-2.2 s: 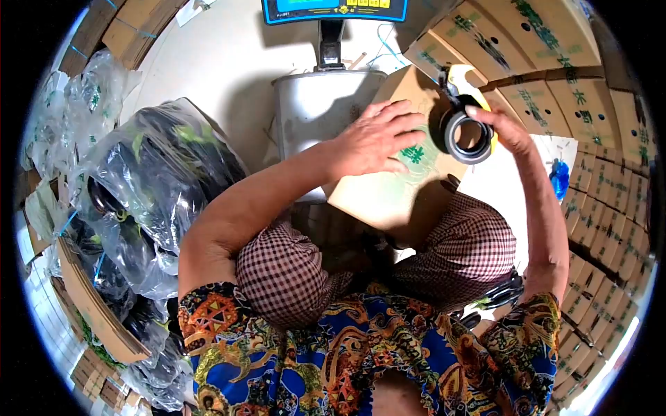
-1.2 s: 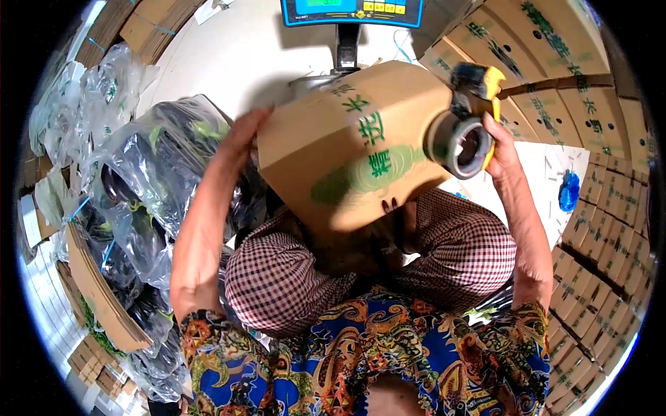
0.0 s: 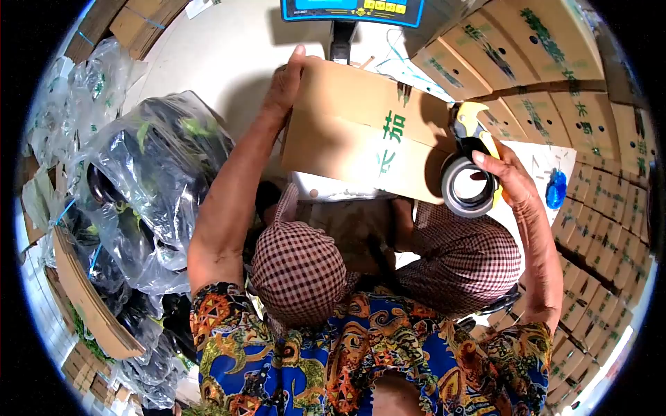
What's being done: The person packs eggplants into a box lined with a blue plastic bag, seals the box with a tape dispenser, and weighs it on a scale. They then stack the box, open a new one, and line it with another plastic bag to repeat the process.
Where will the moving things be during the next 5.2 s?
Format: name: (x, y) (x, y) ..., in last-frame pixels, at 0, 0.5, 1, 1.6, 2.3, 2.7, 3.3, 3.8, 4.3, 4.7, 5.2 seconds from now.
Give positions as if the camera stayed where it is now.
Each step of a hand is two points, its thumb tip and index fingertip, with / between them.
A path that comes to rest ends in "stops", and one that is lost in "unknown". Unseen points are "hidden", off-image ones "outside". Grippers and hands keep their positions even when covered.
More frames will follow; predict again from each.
filled cardboard box with green print: (369, 130) (343, 142) (343, 142) (343, 142) (343, 142) (343, 142) (319, 141) (336, 138) (326, 140) (351, 147) (399, 138)
yellow tape dispenser: (471, 158) (434, 118) (415, 115) (388, 109) (369, 114) (351, 110) (346, 112) (359, 113) (351, 112) (354, 111) (469, 163)
left hand: (303, 48)/(323, 66) (384, 72)/(401, 97) (358, 86)/(381, 88) (278, 76)/(285, 83) (236, 90)/(234, 94) (261, 98)/(257, 98) (281, 115)/(279, 100) (296, 76)/(305, 71) (292, 70)/(315, 76) (329, 66)/(314, 44) (314, 72)/(306, 51)
right hand: (475, 157)/(469, 143) (425, 163)/(455, 113) (404, 158)/(436, 106) (395, 153)/(423, 102) (387, 149)/(405, 106) (370, 144)/(388, 94) (364, 134)/(368, 94) (369, 138)/(372, 91) (365, 136)/(372, 94) (378, 132)/(389, 97) (480, 181)/(491, 159)

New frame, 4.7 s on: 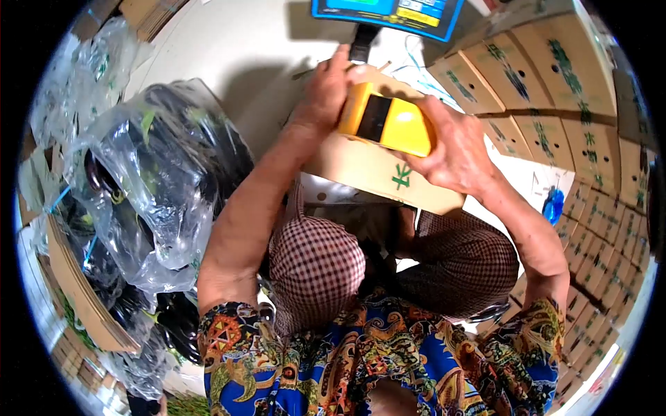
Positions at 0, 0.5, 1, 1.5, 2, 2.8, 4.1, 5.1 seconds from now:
filled cardboard box with green print: (377, 156) (424, 152) (432, 153) (416, 150) (418, 150) (410, 160) (409, 149) (560, 165)
yellow tape dispenser: (385, 121) (477, 178) (472, 179) (424, 183) (430, 197) hidden (451, 176) (451, 176)
left hand: (358, 69)/(343, 45) (340, 73)/(334, 51) (339, 72)/(326, 50) (326, 56)/(306, 59) (329, 56)/(310, 63) (358, 80)/(341, 82) (318, 94)/(321, 97) (346, 74)/(355, 77)
right hand: (406, 144)/(421, 111) (490, 198)/(502, 177) (474, 196)/(487, 180) (432, 191)/(442, 174) (444, 217)/(453, 203) (434, 187)/(431, 177) (440, 157)/(417, 152) (558, 174)/(537, 145)

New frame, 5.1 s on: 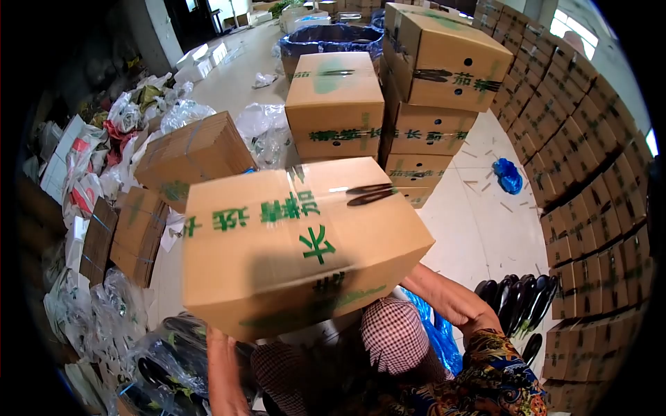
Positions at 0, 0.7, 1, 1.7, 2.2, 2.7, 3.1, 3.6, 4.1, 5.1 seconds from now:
filled cardboard box with green print: (297, 239) (337, 59) (339, 65) (325, 73) hidden hidden hidden hidden hidden hidden
platform scale with blue display: (284, 254) (284, 254) (284, 254) (284, 254) (284, 254) (255, 291) (235, 298) (204, 413) stops
left hand: (218, 284)/(232, 278) (267, 56)/(274, 57) (306, 94)/(280, 72) (301, 90)/(289, 83) (202, 247)/(202, 247) (199, 250)/(200, 255) (176, 283)/(177, 286) (240, 367)/(244, 362) (308, 358)/(312, 356) outside
right hand: (380, 205)/(346, 213) (318, 129)/(309, 138) (388, 100)/(422, 79) (358, 104)/(386, 74) (357, 267)/(360, 259) (332, 298)/(327, 284) (310, 289)/(307, 272) (387, 298)/(392, 294) (367, 315)/(371, 312) (245, 408)/(246, 404)

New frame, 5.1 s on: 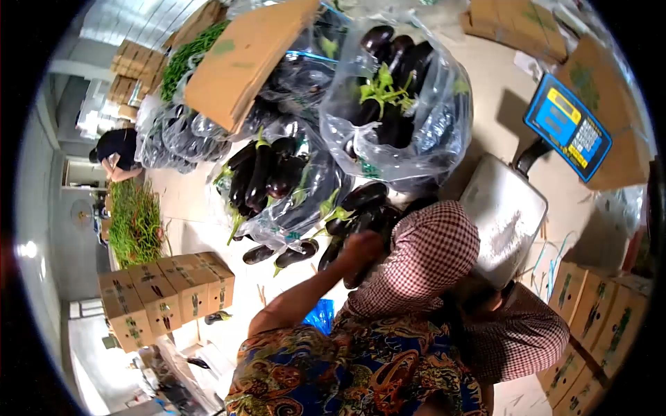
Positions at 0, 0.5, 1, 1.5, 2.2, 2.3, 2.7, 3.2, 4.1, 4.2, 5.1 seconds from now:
empty folding cardboard box marked 5+: (250, 60) (237, 59) (232, 57) (255, 67) (596, 206) (578, 247) (527, 252) (527, 248) (546, 250) (544, 244) (550, 246)
left hand: (375, 241)/(382, 242) (226, 114)/(222, 109) (228, 114)/(222, 110) (235, 122)/(244, 114) (508, 164)/(524, 152) (523, 175)/(535, 172) (546, 89)/(539, 48) (575, 140)/(555, 93) (576, 214)/(570, 168) (569, 197)/(571, 176) (568, 179)/(557, 152)
right hand: (449, 225)/(448, 220) (415, 229)/(414, 221) (409, 232)/(408, 223) (389, 237)/(387, 227) unknown

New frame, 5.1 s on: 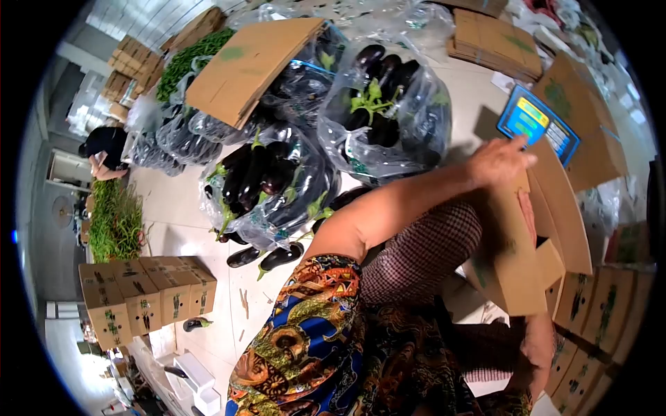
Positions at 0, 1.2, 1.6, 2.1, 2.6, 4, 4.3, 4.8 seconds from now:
yellow tape dispenser: hidden hidden hidden hidden (485, 337) (605, 248) (561, 211) (555, 203)
empty folding cardboard box marked 5+: (526, 229) (507, 227) (506, 227) (498, 226) (495, 206) (508, 220) stops
left hand: (530, 160)/(521, 142) (532, 164)/(529, 159) (528, 161)/(522, 156) (521, 152)/(517, 148) (519, 143)/(511, 140) (519, 146)/(517, 146) (518, 146)/(516, 146) (520, 144)/(517, 139)
right hand: (509, 220)/(515, 195) (531, 258)/(552, 242) (548, 249)/(565, 248) (571, 257)/(565, 248) (489, 341)/(496, 342) (602, 258)/(612, 237) (548, 229)/(568, 218) (544, 219)/(566, 204)

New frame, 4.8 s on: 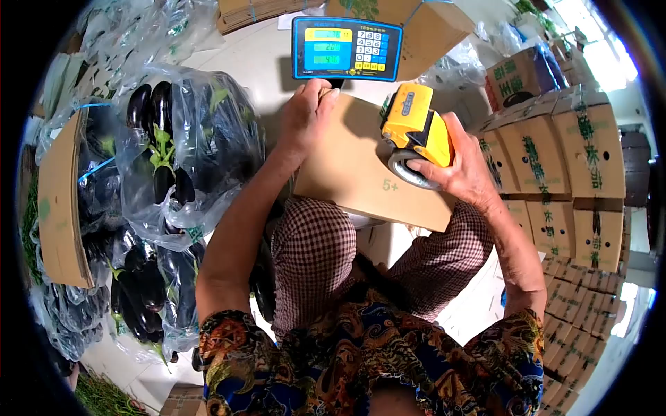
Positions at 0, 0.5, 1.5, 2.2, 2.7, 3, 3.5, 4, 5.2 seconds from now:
yellow tape dispenser: (416, 135) (404, 134) (394, 132) (391, 142) (394, 141) (389, 140) (388, 142) (390, 141) (472, 183)
empty folding cardboard box marked 5+: (366, 166) (360, 170) (360, 170) (360, 170) (360, 170) (360, 170) (353, 166) (356, 164) (418, 165)
left hand: (335, 92)/(328, 87) (363, 106)/(378, 115) (352, 115)/(360, 124) (234, 105)/(234, 118) (254, 125)/(251, 123) (295, 139)/(291, 140) (293, 142)/(300, 149) (312, 121)/(317, 122) (344, 96)/(326, 75)
right hand: (414, 164)/(430, 125) (408, 166)/(425, 129) (397, 162)/(416, 126) (397, 173)/(420, 137) (402, 169)/(420, 137) (400, 167)/(413, 131) (397, 168)/(409, 133) (400, 164)/(409, 131) (474, 201)/(485, 184)

